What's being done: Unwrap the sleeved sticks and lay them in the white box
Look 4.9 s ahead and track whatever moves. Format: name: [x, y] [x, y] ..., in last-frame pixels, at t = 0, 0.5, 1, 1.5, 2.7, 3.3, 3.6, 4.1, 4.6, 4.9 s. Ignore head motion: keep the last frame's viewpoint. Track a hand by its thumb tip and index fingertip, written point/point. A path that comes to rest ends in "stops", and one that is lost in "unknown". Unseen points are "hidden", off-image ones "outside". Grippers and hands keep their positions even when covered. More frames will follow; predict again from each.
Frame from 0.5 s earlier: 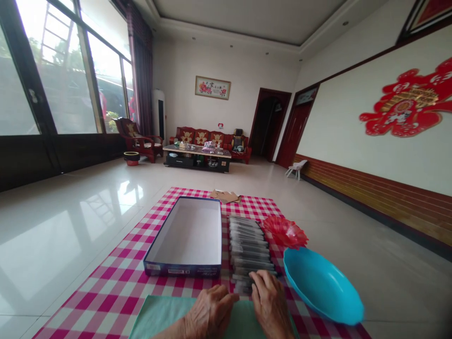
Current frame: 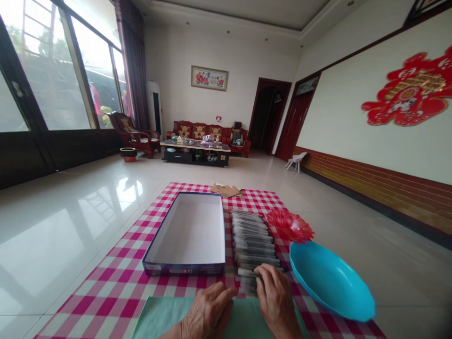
translucent pen barrel sleeve: [254, 274] [237, 272] [244, 276] [251, 279] [221, 295] [217, 298] stops
left hand: [229, 305]/[239, 297] [228, 281]/[229, 262] [225, 267]/[225, 270] [234, 286]/[233, 290] [229, 300]/[230, 301] [229, 299]/[232, 301] [231, 300]/[230, 305] [230, 301]/[229, 306] stops
right hand: [260, 279]/[255, 272] [241, 281]/[233, 277] [263, 281]/[250, 273] [254, 280]/[243, 277] [238, 286]/[239, 304] [238, 293]/[233, 289] [239, 287]/[237, 301] [238, 288]/[237, 302] [238, 289]/[236, 301] [239, 292]/[234, 289]

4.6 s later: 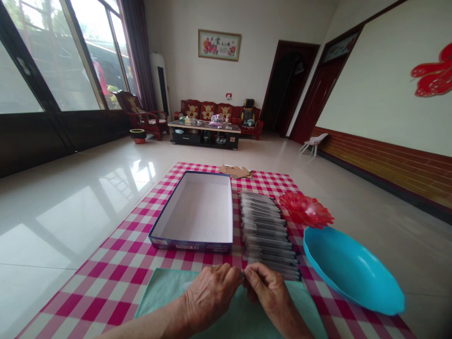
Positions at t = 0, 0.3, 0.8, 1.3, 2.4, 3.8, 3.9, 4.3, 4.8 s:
white box with blue sides: [197, 210] [197, 210] [197, 210] [197, 210] [197, 210] [169, 202] stops
red flower-shaped bowl: [306, 210] [306, 210] [306, 210] [306, 210] [306, 206] [302, 208] [300, 196] [250, 198] [226, 215]
translucent pen barrel sleeve: [222, 277] [223, 277] [223, 276] [221, 277] hidden [159, 240] [153, 241] [162, 237] [166, 238]
small black pen tip: hidden hidden [244, 272] [252, 268] hidden hidden hidden [214, 244] [214, 244]
right hand: [246, 270]/[244, 281] [247, 273]/[242, 269] [246, 275]/[240, 268] [255, 268]/[251, 263] [294, 214]/[294, 213] [294, 212]/[289, 205] [292, 206]/[285, 197] [253, 220]/[238, 208] [231, 238]/[217, 235]

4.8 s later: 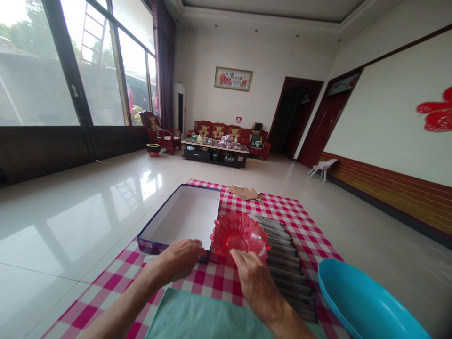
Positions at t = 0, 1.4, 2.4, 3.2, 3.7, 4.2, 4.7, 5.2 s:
white box with blue sides: [186, 218] [182, 221] [170, 230] stops
red flower-shaped bowl: [240, 238] [227, 265] stops
blue plastic basin: [369, 304] [369, 304] [375, 287] [242, 207] [363, 283] [360, 285] [353, 291] [353, 291]
translucent pen barrel sleeve: [180, 256] [144, 260] [192, 231] [182, 222] [191, 230] [206, 248] [225, 272] [201, 242]
thin dark pen refill: hidden [184, 281] [225, 228] [215, 207] [226, 219] [239, 242] [253, 271] [252, 245]
left hand: [197, 253]/[203, 262] [165, 268]/[170, 276] [209, 231]/[214, 235] [196, 216]/[199, 216] [208, 226]/[211, 228] [225, 244]/[229, 248] [245, 272]/[252, 280] [216, 240]/[224, 239]
right hand: [243, 263]/[229, 258] [232, 295]/[218, 296] [351, 306]/[341, 298] [241, 223]/[239, 228] [353, 307]/[342, 303] unknown

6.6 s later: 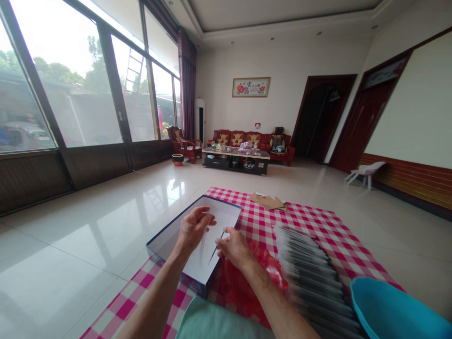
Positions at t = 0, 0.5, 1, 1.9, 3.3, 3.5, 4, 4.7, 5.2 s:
translucent pen barrel sleeve: [196, 224] [229, 259] [250, 246] [249, 245] [258, 269] [258, 271] [254, 278] [263, 271] [258, 276]
thin dark pen refill: [218, 245] [204, 239] [192, 233] stops
left hand: [212, 215]/[210, 210] [229, 221]/[224, 218] [259, 254]/[262, 259] [257, 249]/[258, 264] [264, 272]/[263, 275] [265, 274]/[260, 283] [261, 284]/[255, 301] [268, 274]/[272, 279] [267, 278]/[267, 292]
right hand: [216, 240]/[220, 230] [233, 263]/[223, 273] [261, 264]/[258, 271] [266, 260]/[265, 279] [276, 257]/[285, 279] [273, 261]/[280, 282] [267, 268]/[279, 291] [281, 260]/[289, 286] [273, 265]/[280, 290]

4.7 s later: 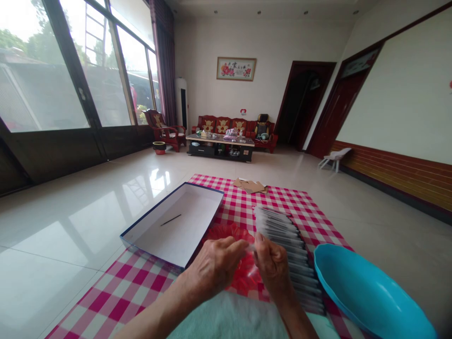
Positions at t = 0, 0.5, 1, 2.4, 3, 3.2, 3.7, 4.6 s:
translucent pen barrel sleeve: [239, 249] [233, 253] [230, 242] [200, 225] [178, 234] [178, 235] [179, 240] [182, 250]
translucent pen barrel sleeve: hidden hidden hidden hidden hidden hidden [284, 262] [250, 252]
left hand: [243, 251]/[247, 254] [241, 255]/[242, 267] [237, 243]/[241, 246] [208, 223]/[208, 227] [192, 231]/[190, 235] [190, 232]/[187, 238] [196, 227]/[196, 226] [243, 242]/[243, 244]
right hand: [256, 237]/[262, 259] [247, 242]/[253, 263] unknown

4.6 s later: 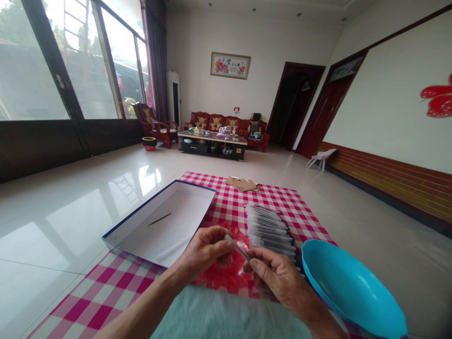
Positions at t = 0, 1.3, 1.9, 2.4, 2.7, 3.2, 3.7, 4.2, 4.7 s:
translucent pen barrel sleeve: [242, 251] [221, 250] [218, 251] [217, 250] [217, 250] [217, 250] [218, 250] [213, 246] [214, 245]
left hand: [234, 242]/[234, 244] [237, 255]/[236, 258] [236, 253]/[232, 257] [236, 252]/[232, 256] [236, 253]/[231, 258] [237, 253]/[231, 258] [237, 254]/[231, 258] [230, 246]/[228, 247] [230, 245]/[228, 247]
right hand: [253, 261]/[244, 255] [251, 250]/[248, 253] [248, 251]/[244, 251] [247, 252]/[243, 246] [248, 248]/[242, 258] [249, 249]/[245, 257] [248, 250]/[244, 254] [246, 251]/[243, 248] [238, 245]/[235, 243]

